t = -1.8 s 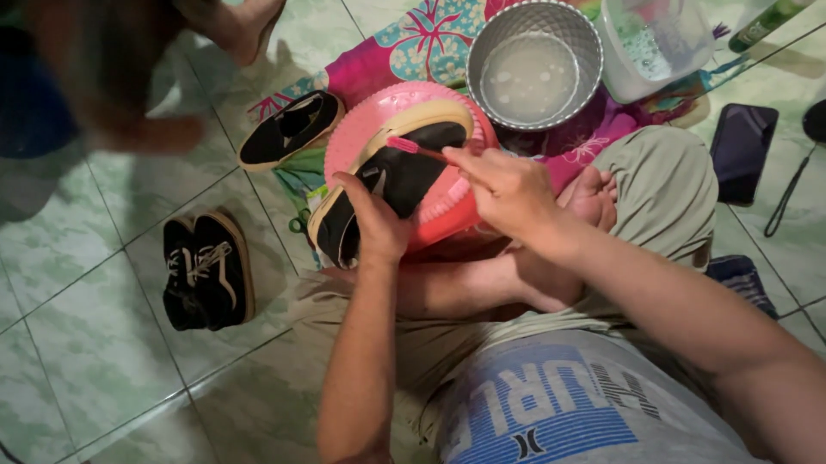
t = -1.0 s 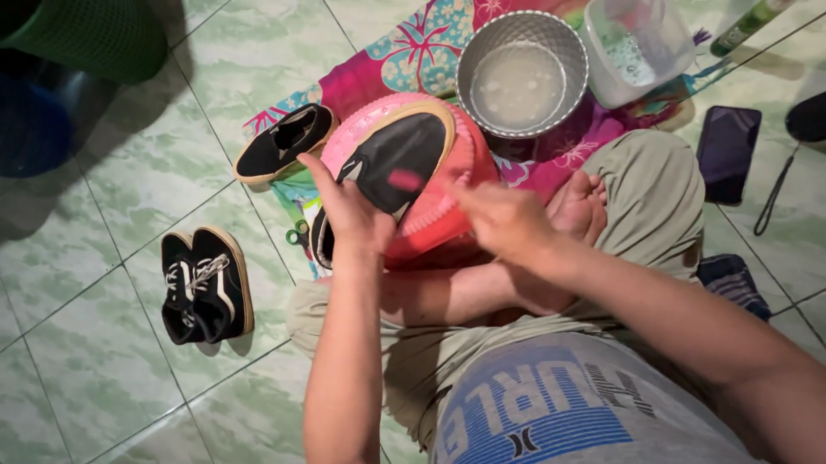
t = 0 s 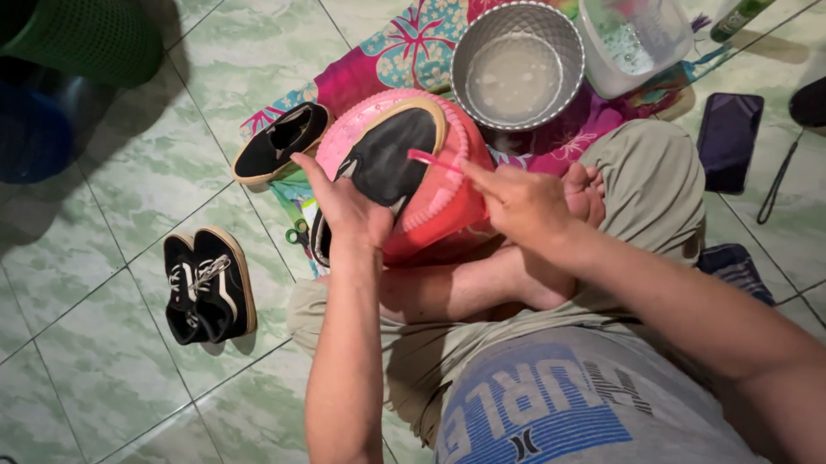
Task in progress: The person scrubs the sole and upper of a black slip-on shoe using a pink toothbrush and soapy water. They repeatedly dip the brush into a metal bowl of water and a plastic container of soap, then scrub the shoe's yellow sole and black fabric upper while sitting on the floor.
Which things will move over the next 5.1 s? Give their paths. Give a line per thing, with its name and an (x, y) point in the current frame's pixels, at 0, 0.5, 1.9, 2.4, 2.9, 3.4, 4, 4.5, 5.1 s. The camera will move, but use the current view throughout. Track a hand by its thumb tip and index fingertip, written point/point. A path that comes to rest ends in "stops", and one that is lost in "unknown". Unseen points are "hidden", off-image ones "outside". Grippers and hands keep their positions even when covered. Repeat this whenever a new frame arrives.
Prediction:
black slip-on shoe with yellow sole: (381, 170) (382, 169) (387, 174) (387, 174) (392, 177) (392, 184) (362, 209) (365, 206) (372, 202)
pink toothbrush: (452, 168) (455, 173) (469, 156) (429, 191) (435, 155) (404, 186) (442, 168) (425, 174) (451, 152)
left hand: (291, 148)/(379, 129) (295, 147)/(376, 132) (299, 147)/(381, 131) (302, 149)/(381, 130) (308, 151)/(385, 134) (323, 171)/(403, 151) (410, 177)/(400, 199) (419, 174)/(404, 196) (411, 186)/(401, 200)
right hand: (480, 192)/(455, 180) (488, 183)/(462, 170) (493, 185)/(470, 167) (469, 196)/(446, 187) (470, 180)/(440, 160) (453, 190)/(415, 179) (491, 157)/(451, 158) (478, 162)/(442, 161) (496, 144)/(467, 139)

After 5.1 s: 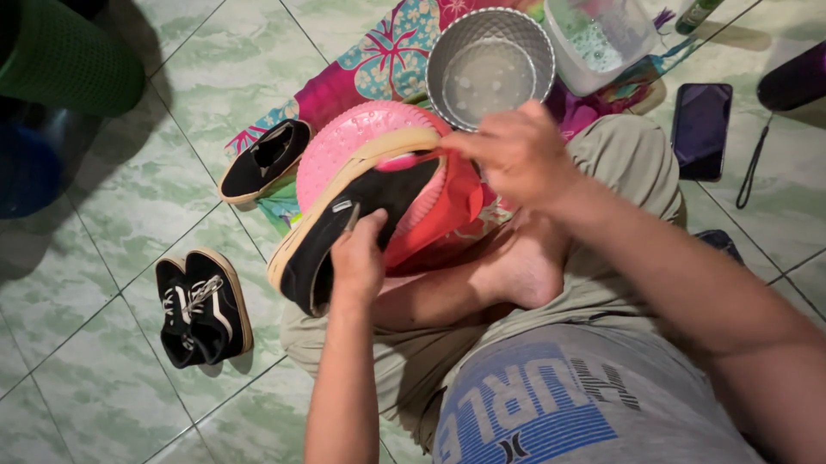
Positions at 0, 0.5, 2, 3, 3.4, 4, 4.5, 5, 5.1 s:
black slip-on shoe with yellow sole: (354, 210) (352, 206) (357, 183) (344, 192) (343, 193) (359, 183) (342, 186) (352, 184) (353, 184)
pink toothbrush: (427, 156) (456, 156) (419, 219) (417, 219) (416, 229) (403, 189) (545, 89) (632, 37) (619, 22)
left hand: (390, 191)/(384, 206) (376, 223)/(359, 203) (286, 185)/(337, 157) (295, 198)/(328, 171) (293, 199)/(323, 174) (294, 196)/(334, 165) (289, 144)/(338, 137) (315, 144)/(350, 136) (318, 145)/(344, 137)
right hand: (470, 145)/(442, 142) (489, 142)/(467, 140) (452, 199)/(429, 198) (443, 234)/(427, 219) (438, 238)/(421, 227) (432, 211)/(412, 198) (559, 112)/(558, 95) (647, 36)/(654, 31) (620, 29)/(640, 20)

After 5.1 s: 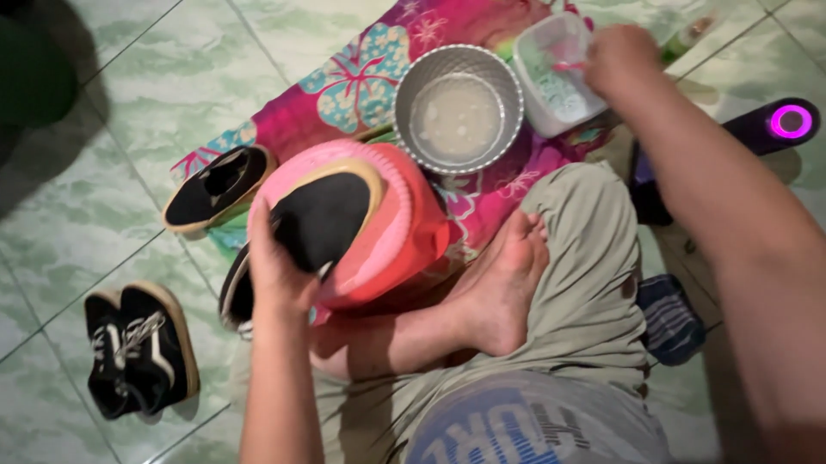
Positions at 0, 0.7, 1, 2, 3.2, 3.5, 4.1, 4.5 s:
pink toothbrush: (580, 66) (557, 70) (564, 80) hidden (621, 64) (613, 100) stops
left hand: (266, 196)/(298, 182) (280, 204)/(294, 193) (280, 206)/(293, 195) (279, 207)/(286, 198) (279, 208)/(289, 196) (269, 205)/(292, 192) (226, 215)/(286, 189) (223, 229)/(302, 190)
right hand: (581, 73)/(599, 65) (570, 44)/(539, 2) (563, 48)/(550, 45) (550, 32)/(540, 35) (635, 65)/(629, 76) (630, 117)/(625, 104) (628, 124)/(621, 110) (623, 126)/(626, 111)

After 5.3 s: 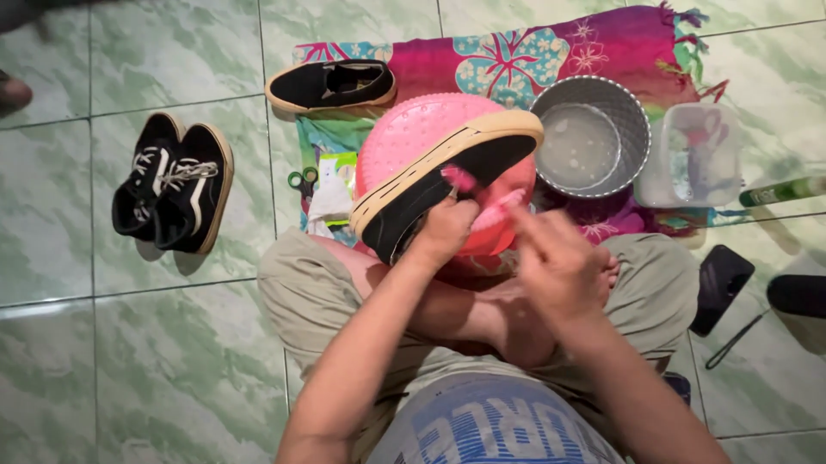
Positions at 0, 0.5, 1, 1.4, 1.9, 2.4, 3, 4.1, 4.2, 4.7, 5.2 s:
black slip-on shoe with yellow sole: (439, 174) (443, 184) (434, 183) (433, 186) (444, 179) (484, 171) (484, 166) (477, 145) (478, 139) (485, 145) (500, 156)
pink toothbrush: (490, 200) (530, 178) (485, 186) (483, 187) (529, 161) (494, 205) (504, 219) (533, 211) (500, 225) (510, 212) (509, 224)
left hand: (478, 207)/(470, 216) (488, 203)/(478, 212) (476, 197)/(466, 207) (472, 204)/(466, 212) (464, 219)/(474, 206) (393, 149)/(501, 181) (382, 149)/(487, 125) (369, 145)/(453, 106) (371, 144)/(453, 105) (379, 145)/(462, 108) (393, 151)/(486, 113)
right hand: (524, 223)/(512, 208) (587, 194)/(560, 181) (563, 187)/(520, 174) (558, 185)/(519, 173) (549, 181)/(538, 167) (535, 207)/(523, 197) (540, 217)/(531, 211) (551, 225)/(546, 210) (538, 228)/(535, 215) (554, 216)/(547, 204) (567, 229)/(551, 213)

